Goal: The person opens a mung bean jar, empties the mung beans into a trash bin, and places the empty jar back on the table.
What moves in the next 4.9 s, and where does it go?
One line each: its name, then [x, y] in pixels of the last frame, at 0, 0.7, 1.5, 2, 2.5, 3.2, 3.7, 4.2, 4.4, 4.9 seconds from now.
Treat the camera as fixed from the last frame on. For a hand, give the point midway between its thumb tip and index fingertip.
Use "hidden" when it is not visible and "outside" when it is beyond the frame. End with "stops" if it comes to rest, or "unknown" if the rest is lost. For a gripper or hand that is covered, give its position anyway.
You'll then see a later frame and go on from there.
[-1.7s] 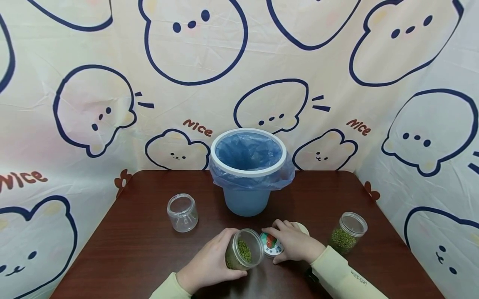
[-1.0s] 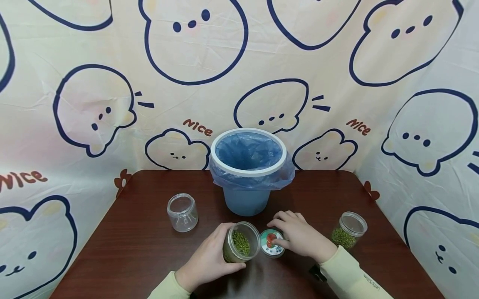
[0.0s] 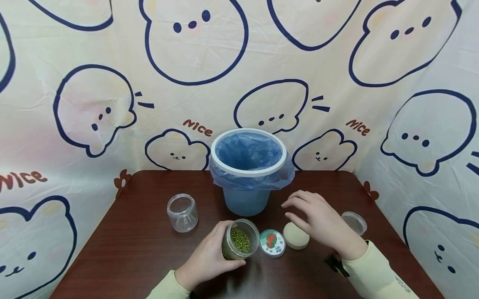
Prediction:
wide clear plastic jar: [240, 240] [239, 242] [237, 241] [237, 241] [239, 243] [243, 245] [239, 240] [230, 218] [228, 208] [221, 176]
left hand: [236, 242] [235, 244] [234, 243] [233, 244] [236, 246] [239, 248] [235, 242] [225, 221] [224, 210] [216, 177]
right hand: [280, 213] [294, 189] [299, 165] [289, 159] [280, 163] [277, 165] stops

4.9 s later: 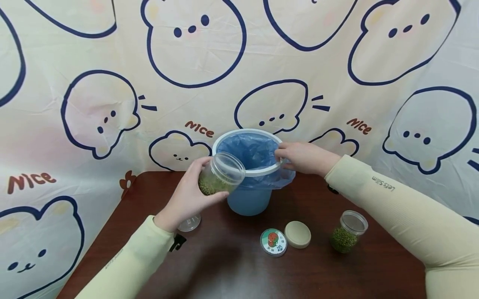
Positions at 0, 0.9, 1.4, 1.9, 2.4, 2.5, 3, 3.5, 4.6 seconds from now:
wide clear plastic jar: [221, 175] [214, 150] [213, 147] [214, 148] stops
left hand: [216, 176] [208, 151] [206, 147] [206, 147] [206, 146] [206, 146] [208, 144] stops

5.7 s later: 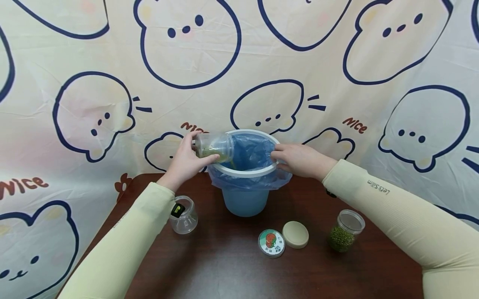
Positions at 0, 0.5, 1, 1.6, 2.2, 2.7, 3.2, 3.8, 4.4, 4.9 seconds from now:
wide clear plastic jar: [214, 147] [214, 148] [214, 148] [216, 148] [217, 147] [219, 147] [221, 147] [224, 144] stops
left hand: [204, 143] [204, 143] [206, 142] [207, 141] [207, 140] [209, 139] [213, 140] [217, 137] [222, 137] [217, 138]

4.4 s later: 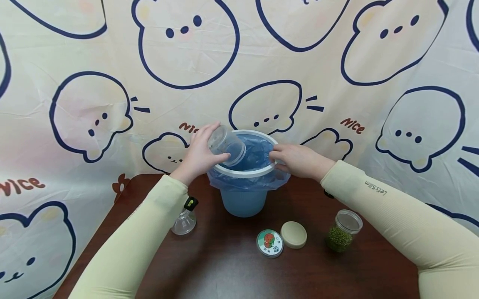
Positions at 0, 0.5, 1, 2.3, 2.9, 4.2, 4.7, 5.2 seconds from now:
wide clear plastic jar: [226, 145] [225, 145] [221, 147] [205, 163] [203, 183] [208, 219] [207, 227] [205, 231]
left hand: [220, 137] [215, 138] [212, 147] [202, 166] [200, 187] [205, 222] [204, 230] [202, 234]
right hand: [269, 167] [269, 167] [269, 166] [272, 170] [277, 181] [278, 220] [279, 229] [283, 232]

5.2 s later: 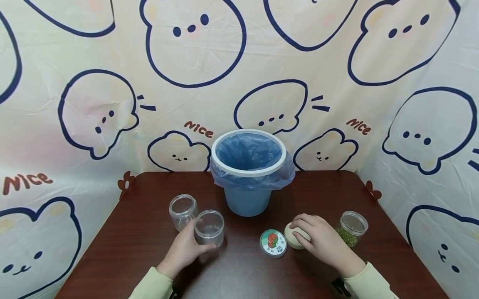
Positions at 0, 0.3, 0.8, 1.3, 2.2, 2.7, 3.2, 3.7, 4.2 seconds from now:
left hand: [205, 233] [205, 236] [202, 235] [200, 236] [197, 215] [214, 207] [229, 209] [232, 212] [232, 216]
right hand: [287, 232] [289, 233] [289, 234] [291, 235] [299, 224] [320, 204] [330, 205] [332, 212] [334, 218]

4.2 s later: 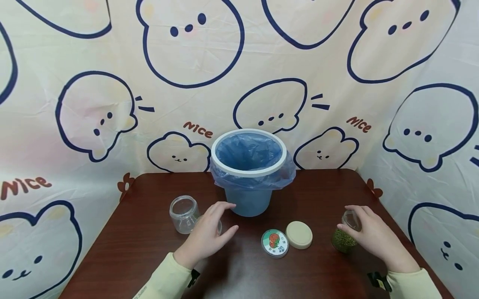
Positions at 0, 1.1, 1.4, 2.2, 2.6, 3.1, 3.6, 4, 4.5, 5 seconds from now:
tall clear jar of mung beans: [349, 232] [347, 220] [345, 208] [319, 191] [303, 188] [287, 188] [277, 190] [266, 194] [259, 204] [259, 208]
left hand: [233, 217] [231, 214] [231, 208] [232, 200] [236, 198] [241, 197] [247, 197] [253, 200] [256, 211] [254, 214]
right hand: [336, 217] [342, 203] [339, 191] [307, 172] [291, 167] [277, 168] [266, 170] [257, 176] [251, 187] [254, 192]

